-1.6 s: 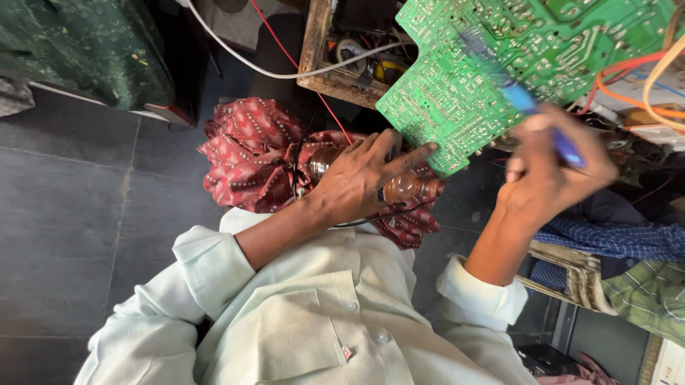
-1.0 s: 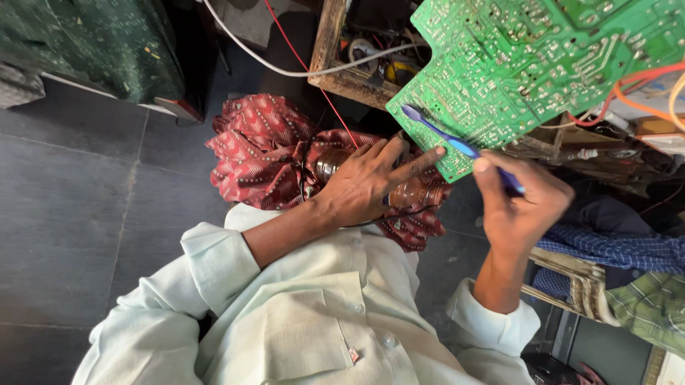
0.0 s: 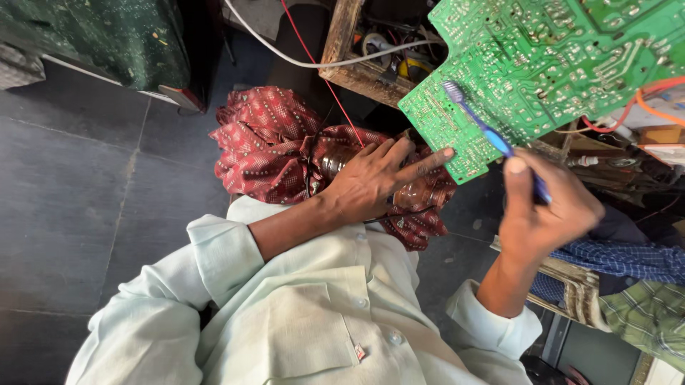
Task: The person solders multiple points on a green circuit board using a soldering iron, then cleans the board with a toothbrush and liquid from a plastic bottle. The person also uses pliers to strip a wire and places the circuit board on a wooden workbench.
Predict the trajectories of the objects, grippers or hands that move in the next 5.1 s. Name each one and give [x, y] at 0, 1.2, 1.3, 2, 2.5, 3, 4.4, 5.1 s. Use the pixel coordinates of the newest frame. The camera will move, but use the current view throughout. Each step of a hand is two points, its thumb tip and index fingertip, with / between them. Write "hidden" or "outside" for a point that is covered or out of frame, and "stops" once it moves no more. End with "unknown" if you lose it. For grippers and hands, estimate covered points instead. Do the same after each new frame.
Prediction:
blue toothbrush: [495, 139] [578, 114] [541, 122] [633, 156] [601, 120] [592, 117] [547, 146] [548, 151]
large green circuit board: [530, 62] [540, 65] [545, 64] [550, 62] [547, 66] [547, 68] [511, 59] [509, 74]
brown plastic bottle: [387, 185] [391, 180] [392, 178] [390, 179] [392, 178] [392, 178] [397, 205] [407, 231]
left hand: [400, 197]/[447, 152] [413, 193]/[454, 150] [415, 192]/[454, 149] [410, 192]/[454, 151] [415, 191]/[455, 149] [420, 191]/[455, 149] [387, 236]/[444, 142] [382, 259]/[455, 143]
right hand: [492, 160]/[499, 156] [580, 140]/[587, 144] [577, 138]/[587, 143] [648, 176]/[658, 180] [590, 142]/[594, 144] [584, 139]/[590, 142] [539, 174]/[545, 163] [431, 207]/[445, 189]

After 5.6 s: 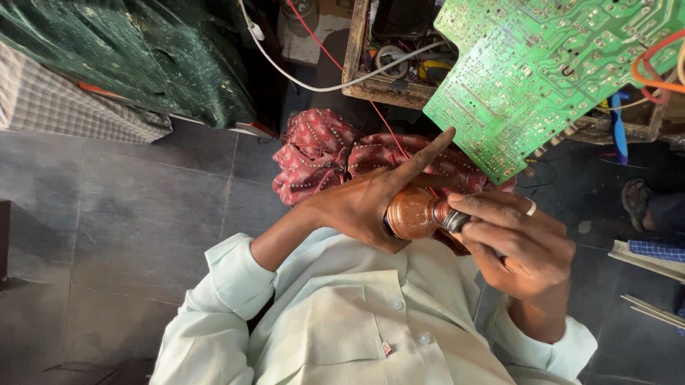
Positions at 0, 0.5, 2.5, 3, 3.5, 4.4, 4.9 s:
large green circuit board: [541, 64] [537, 77] [570, 19] [570, 19] [570, 19] [457, 118] [476, 44]
left hand: [402, 245]/[445, 128] [390, 249]/[445, 142] unknown
right hand: [451, 226]/[472, 223] [438, 225]/[446, 203] [413, 207]/[416, 204] [434, 204]/[432, 201] [457, 185]/[449, 185] [505, 171]/[514, 165] [489, 110]/[517, 72]

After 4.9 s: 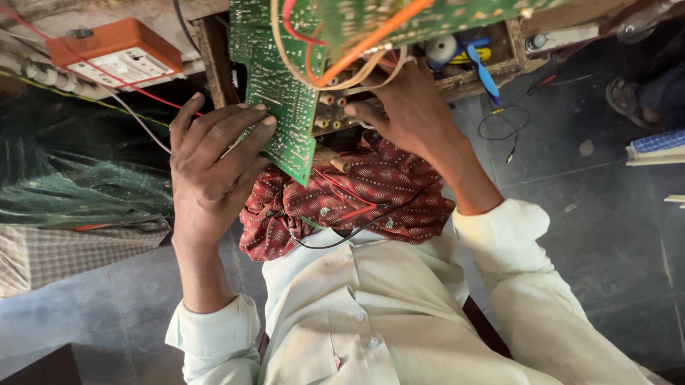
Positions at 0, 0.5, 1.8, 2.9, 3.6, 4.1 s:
large green circuit board: [278, 80] [269, 74] [298, 128] [281, 129] [282, 123] [280, 123]
wooden tool drawer: [364, 70] [356, 76] [294, 147] stops
left hand: [271, 162]/[270, 124] [245, 158]/[236, 124] [235, 160]/[223, 148] [231, 156]/[204, 149] [231, 164]/[204, 138] [228, 162]/[203, 140]
right hand: [353, 111]/[358, 71] [363, 153]/[370, 133] [403, 80]/[406, 72] [414, 43]/[432, 23] [462, 47]/[471, 39] [367, 135]/[354, 127]

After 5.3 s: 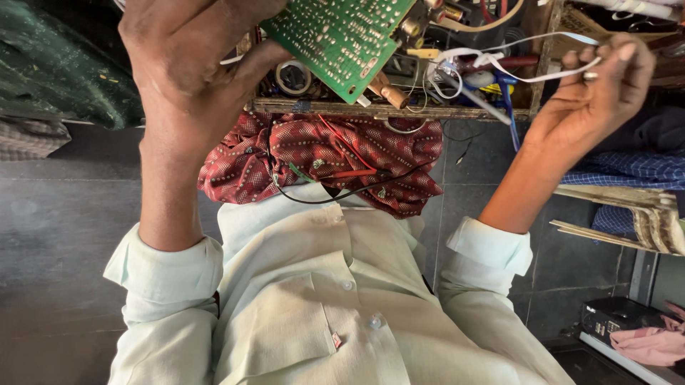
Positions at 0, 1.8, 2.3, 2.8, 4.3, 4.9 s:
large green circuit board: [337, 37] [304, 20] [296, 19] [304, 20] [290, 17] [270, 1]
wooden tool drawer: [407, 64] [398, 59] [402, 78] stops
tangled white ribbon cable: [487, 62] [448, 81] [448, 81] [448, 81] [448, 81] [435, 80]
left hand: [272, 74]/[264, 21] [241, 16]/[218, 6] [246, 24]/[224, 5] [247, 9]/[218, 3] [249, 32]/[242, 7] [245, 27]/[232, 13]
right hand: [624, 58]/[621, 54] [360, 121]/[367, 99] [361, 158]/[363, 137] [319, 124]/[302, 81] [443, 132]/[437, 120] [466, 74]/[459, 66]

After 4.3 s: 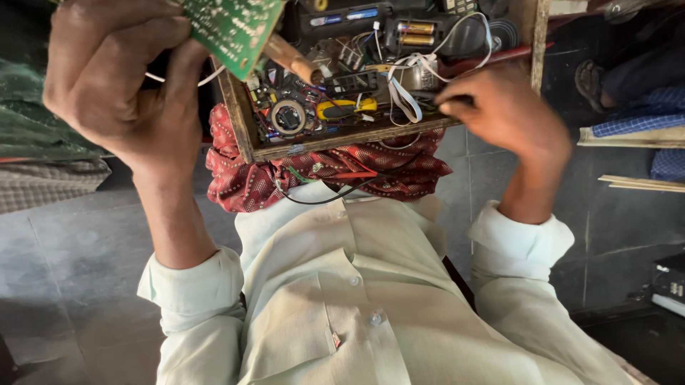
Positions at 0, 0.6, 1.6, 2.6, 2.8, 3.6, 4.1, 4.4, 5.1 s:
large green circuit board: [233, 27] [217, 14] outside outside [319, 17] stops
thin white wire piece: hidden hidden hidden hidden hidden [512, 66] [471, 221] [424, 192] [419, 179]
tangled white ribbon cable: [423, 73] [403, 55] [392, 59] [383, 55] [372, 58] [408, 66] [406, 72] stops
TV remote control: [462, 6] [462, 6] [462, 6] [455, 1] [458, 8] [472, 39] stops
left hand: [200, 50]/[179, 30] [199, 46]/[179, 36] [196, 41]/[175, 35] [243, 67]/[234, 63] [271, 85]/[263, 71] [289, 91]/[283, 75] [435, 247]/[448, 201] [401, 202]/[405, 194] [395, 180]/[395, 170]
right hand: [441, 105]/[432, 94] [460, 36]/[450, 29] [400, 118]/[396, 111] [426, 36]/[430, 34] [423, 31]/[426, 31] [533, 80]/[533, 86] [493, 235]/[486, 226] [485, 151]/[475, 147] [417, 133]/[422, 131]

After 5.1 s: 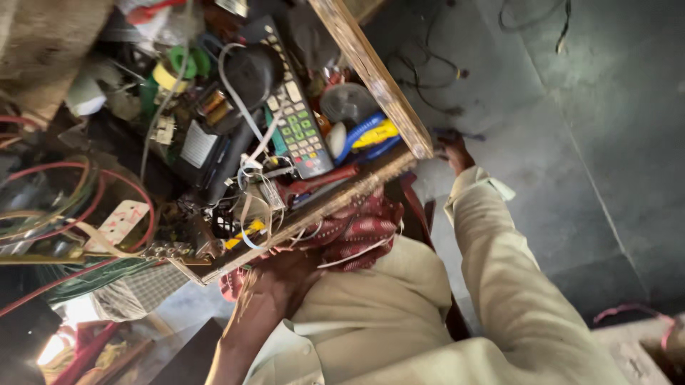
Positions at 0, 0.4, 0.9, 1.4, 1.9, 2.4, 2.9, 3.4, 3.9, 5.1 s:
blue toothbrush: [471, 137] [467, 136] [454, 133] [276, 200] [240, 224] stops
green-handled pliers: [276, 134] [276, 134] [276, 134] [276, 134] [276, 134] [279, 153] [282, 178] [334, 223] [380, 209] [286, 266]
thin white wire piece: [353, 255] [342, 267] [309, 282] [245, 320] [196, 329] [224, 307] [224, 310] [232, 301] [225, 312] [211, 289]
left hand: [314, 275]/[316, 259] [312, 290]/[297, 284] [265, 307]/[261, 291] [209, 324]/[220, 311] [188, 333]/[189, 316] [219, 321]/[212, 296] [218, 317]/[220, 305] [227, 311]/[229, 295] [222, 319]/[216, 302] [218, 305]/[210, 288]
right hand: [429, 125]/[440, 113] [456, 117]/[458, 115] [449, 161]/[460, 172] [293, 159]/[271, 154] [304, 132]/[291, 134] [284, 151]/[260, 151] [273, 213]/[253, 188] [327, 248]/[307, 229] [379, 246]/[349, 211] [274, 299]/[265, 273]

